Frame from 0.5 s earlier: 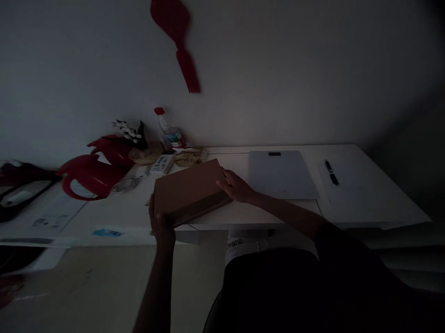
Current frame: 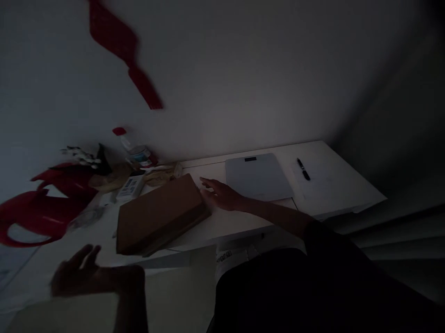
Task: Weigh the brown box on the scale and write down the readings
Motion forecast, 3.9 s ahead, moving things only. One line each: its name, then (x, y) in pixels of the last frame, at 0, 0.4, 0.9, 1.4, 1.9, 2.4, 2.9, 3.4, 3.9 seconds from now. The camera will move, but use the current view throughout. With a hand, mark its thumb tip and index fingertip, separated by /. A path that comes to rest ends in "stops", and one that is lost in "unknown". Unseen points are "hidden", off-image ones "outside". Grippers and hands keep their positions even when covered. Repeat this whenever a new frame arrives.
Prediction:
black pen: (303, 169) (303, 169) (303, 169) (305, 155) (319, 154) (322, 153) (321, 155) (322, 153) (317, 159)
right hand: (199, 192)/(197, 181) (256, 177)/(262, 182) (299, 168)/(298, 162) (304, 155)/(304, 154) (300, 155)/(306, 162) (303, 156)/(311, 161) (303, 156)/(311, 161) (303, 156)/(312, 161) (304, 154)/(307, 157)

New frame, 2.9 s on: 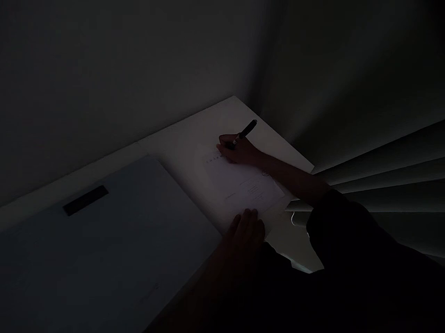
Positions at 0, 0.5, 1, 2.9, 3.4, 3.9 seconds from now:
black pen: (241, 136) (241, 133) (238, 147) (227, 165) stops
right hand: (214, 147)/(231, 150) (213, 147)/(232, 149) (213, 143)/(222, 144) unknown

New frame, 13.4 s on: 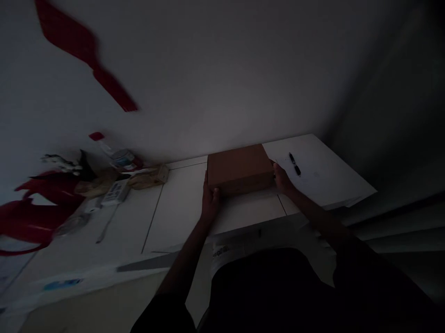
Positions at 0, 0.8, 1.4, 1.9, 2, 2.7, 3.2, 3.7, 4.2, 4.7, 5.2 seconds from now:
brown cardboard box: (240, 170) (201, 174) (164, 203) (164, 209) (164, 205) stops
black pen: (295, 164) (295, 164) (295, 164) (295, 164) (295, 164) (293, 163) (291, 151) (307, 150) stops
left hand: (216, 187)/(209, 172) (162, 206)/(156, 185) (111, 247)/(102, 229) (123, 245)/(105, 233) (119, 249)/(83, 247) (289, 211)/(300, 208) (300, 209)/(307, 208) stops

